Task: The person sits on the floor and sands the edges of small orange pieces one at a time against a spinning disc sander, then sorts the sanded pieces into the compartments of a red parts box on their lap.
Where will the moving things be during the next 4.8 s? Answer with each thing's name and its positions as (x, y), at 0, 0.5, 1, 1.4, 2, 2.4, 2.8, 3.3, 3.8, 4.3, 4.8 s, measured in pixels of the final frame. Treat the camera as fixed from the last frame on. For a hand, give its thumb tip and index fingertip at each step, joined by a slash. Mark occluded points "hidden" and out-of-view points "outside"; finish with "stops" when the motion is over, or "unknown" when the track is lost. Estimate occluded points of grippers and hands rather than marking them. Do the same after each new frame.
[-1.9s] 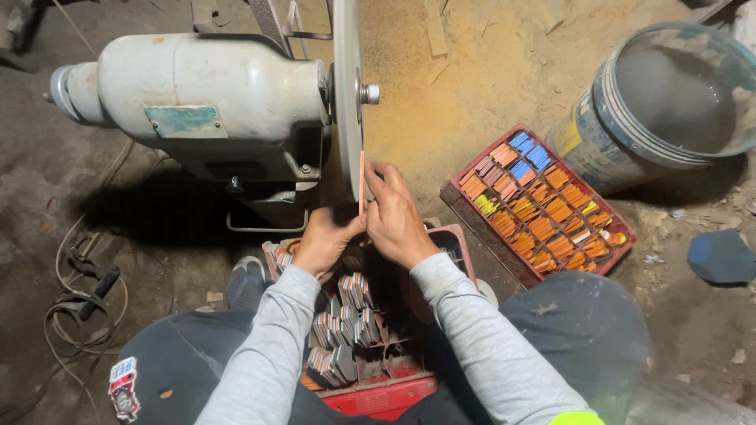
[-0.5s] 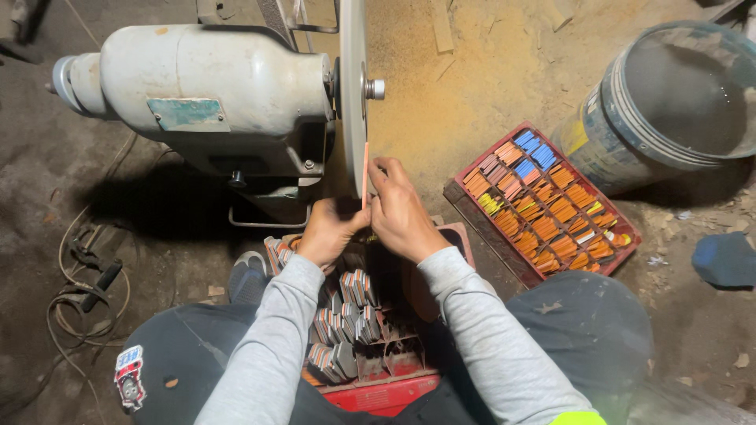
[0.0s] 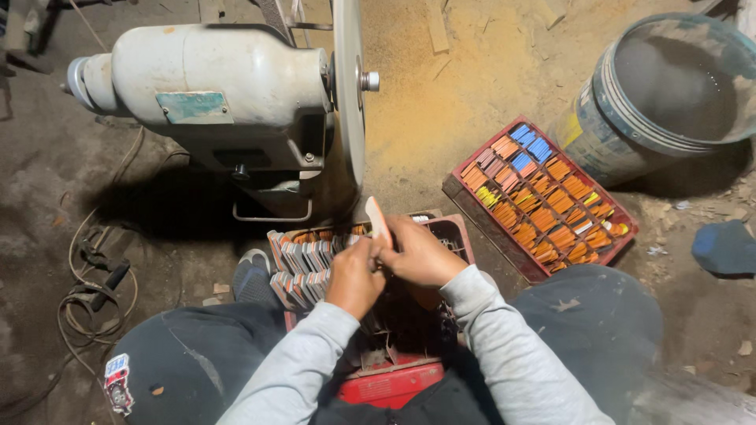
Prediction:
curved orange piece with a pale sanded face: (378, 222) (380, 201) (363, 162) (366, 193) (363, 163) (364, 176) (366, 209) (364, 174) (369, 211) (390, 226) (363, 171)
left hand: (380, 260)/(376, 247) (382, 228)/(369, 212) (371, 192)/(373, 194) (372, 221)/(370, 217) (369, 194)/(373, 197) (367, 205)/(371, 206) (358, 229)/(346, 218) (370, 200)/(373, 200) (363, 226)/(354, 209) (375, 242)/(369, 220) (371, 197)/(373, 202)
right hand: (381, 246)/(379, 227) (398, 193)/(387, 185) (386, 181)/(364, 153) (386, 207)/(372, 195) (379, 182)/(364, 156) (378, 194)/(365, 168) (388, 221)/(379, 218) (379, 192)/(365, 171) (392, 223)/(377, 218) (424, 208)/(406, 207) (390, 189)/(370, 168)

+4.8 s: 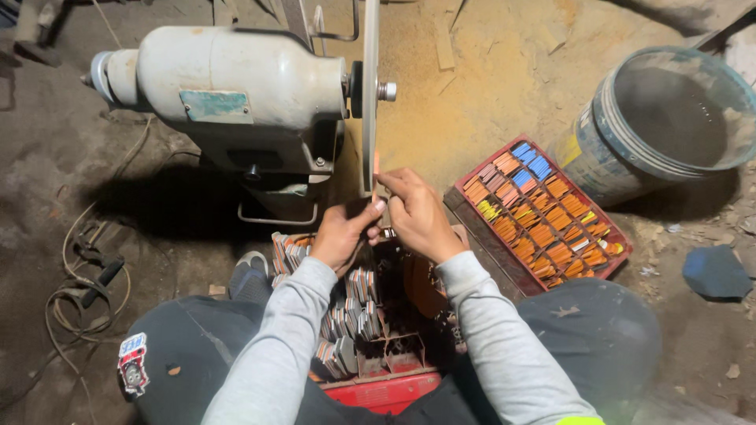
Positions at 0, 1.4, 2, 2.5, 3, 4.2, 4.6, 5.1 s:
curved orange piece with a pale sanded face: (376, 177) (445, 266) (451, 269) (451, 269) (451, 269) (451, 269) (451, 269) (443, 263)
curved orange piece: hidden (434, 298) (426, 255) (413, 240) (417, 237) (417, 260) (452, 248) (423, 262)
left hand: (380, 204)/(381, 208) (420, 295)/(434, 285) (425, 271)/(419, 248) (395, 234)/(401, 254) (397, 244)/(404, 244) (413, 266)/(423, 257) (404, 252)/(405, 228) (411, 259)/(412, 247)
right hand: (400, 197)/(381, 175) (454, 269)/(460, 258) (440, 223)/(444, 231) (424, 234)/(422, 240) (436, 233)/(440, 238) (426, 274)/(420, 258) (460, 251)/(458, 248) (433, 261)/(432, 259)

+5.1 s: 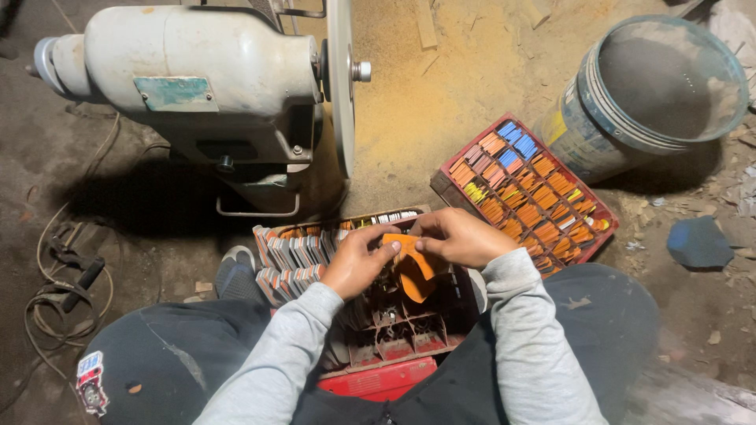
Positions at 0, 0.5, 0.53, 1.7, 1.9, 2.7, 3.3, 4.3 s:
curved orange piece with a pale sanded face: (427, 249) (422, 244) (422, 243) (409, 236) (398, 238) (392, 240) (396, 247) (393, 248)
curved orange piece: (409, 249) (393, 244) (393, 243) (387, 260) (381, 251) (388, 242) (392, 247) (388, 251)
left hand: (397, 246)/(397, 234) (376, 237)/(373, 229) (375, 237)/(373, 229) (367, 247)/(375, 248) (366, 244)/(374, 244) (372, 223)/(382, 211) (364, 219)/(380, 223) (376, 228)/(387, 219)
right hand: (419, 248)/(418, 245) (428, 255)/(434, 244) (428, 253)/(434, 243) (403, 256)/(424, 238) (396, 263)/(415, 240) (396, 265)/(407, 242) (411, 234)/(407, 238) (399, 267)/(401, 249)

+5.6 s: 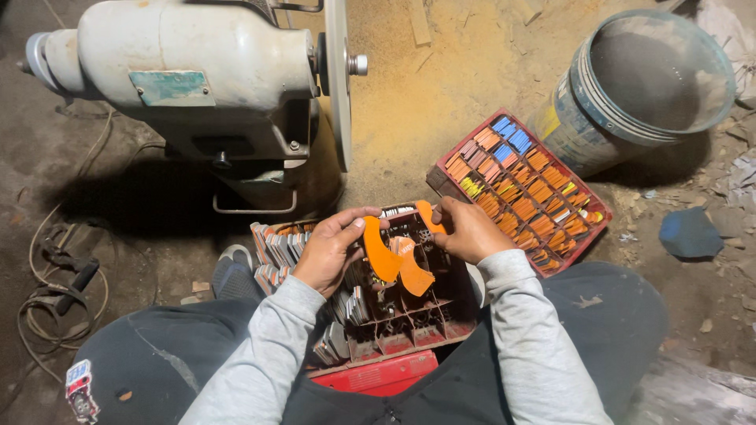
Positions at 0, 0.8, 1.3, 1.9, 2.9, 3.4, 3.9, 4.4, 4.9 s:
curved orange piece with a pale sanded face: (429, 217) (415, 222) (412, 221) (392, 234) (375, 240) (377, 238) (383, 240) (374, 228) (394, 213)
curved orange piece: (378, 251) (381, 252) (390, 249) (386, 242) (370, 243) (371, 244) (379, 244) (373, 235) (375, 231)
left hand: (362, 220)/(378, 212) (364, 219)/(381, 213) (365, 218)/(373, 219) (362, 217)/(373, 213) (347, 212)/(363, 208) (351, 213)/(365, 209) (351, 214)/(360, 214) (350, 216)/(354, 217) (343, 213)/(349, 216)
right hand: (436, 236)/(442, 219) (417, 243)/(422, 220) (424, 222)/(420, 213) (400, 234)/(405, 225) (385, 274)/(393, 250) (387, 265)/(391, 250) (384, 256)/(391, 238) (393, 242)/(393, 229) (419, 214)/(424, 211)

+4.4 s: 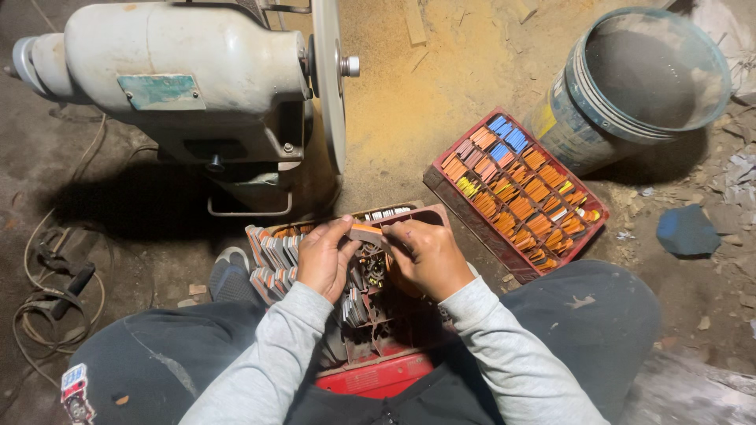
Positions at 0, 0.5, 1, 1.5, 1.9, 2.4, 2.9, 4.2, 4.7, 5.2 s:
curved orange piece with a pale sanded face: (369, 230) (389, 215) (362, 237) (408, 218) (418, 234) (424, 243) (419, 235) hidden hidden hidden
curved orange piece: (367, 237) (370, 233) (356, 242) (378, 250) (377, 251) (377, 251) (381, 253) (400, 226) (355, 181) (344, 157)
left hand: (344, 218)/(349, 219) (338, 215)/(344, 219) (340, 215)/(351, 212) (358, 222)/(364, 211) (357, 220)/(363, 212) (364, 223)/(368, 216) (368, 223)/(373, 216) (372, 227)/(378, 234) (362, 214)/(357, 197) (351, 190)/(354, 189)
right hand: (388, 245)/(387, 231) (413, 216)/(419, 213) (373, 264)/(382, 254) (411, 242)/(423, 232) (422, 254)/(429, 234) (426, 214)/(434, 213) (418, 254)/(429, 226) (411, 230)/(407, 220) (367, 186)/(362, 166) (361, 175)/(347, 141)

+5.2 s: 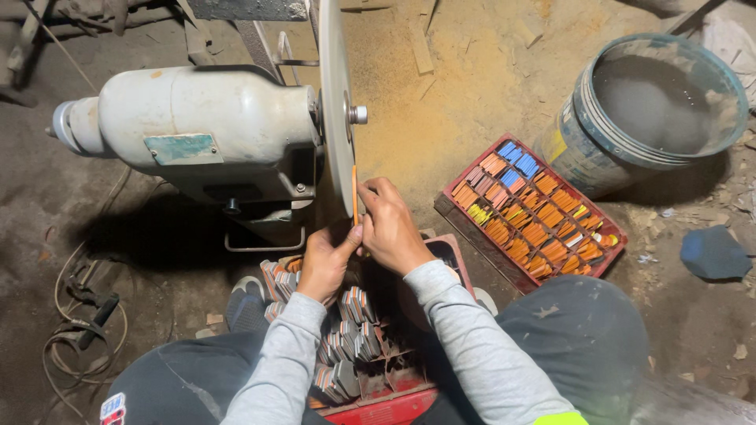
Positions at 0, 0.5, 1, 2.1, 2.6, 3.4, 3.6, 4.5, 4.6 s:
curved orange piece: (354, 196) (362, 238) (355, 198) (366, 238) (287, 116) (303, 198) (306, 170) (291, 157) (301, 186)
left hand: (362, 227)/(365, 226) (370, 264)/(362, 245) (360, 233)/(363, 228) (370, 267)/(360, 246) (297, 167)/(306, 173) (302, 245)/(293, 216) (311, 220)/(308, 198) (304, 216)/(319, 202) (312, 237)/(315, 213)
right hand: (371, 214)/(357, 182) (382, 244)/(366, 235) (366, 218)/(356, 182) (386, 244)/(376, 239) (305, 135)/(284, 76) (328, 201)/(319, 199) (326, 174)/(312, 156) (307, 174)/(286, 126) (318, 192)/(290, 163)

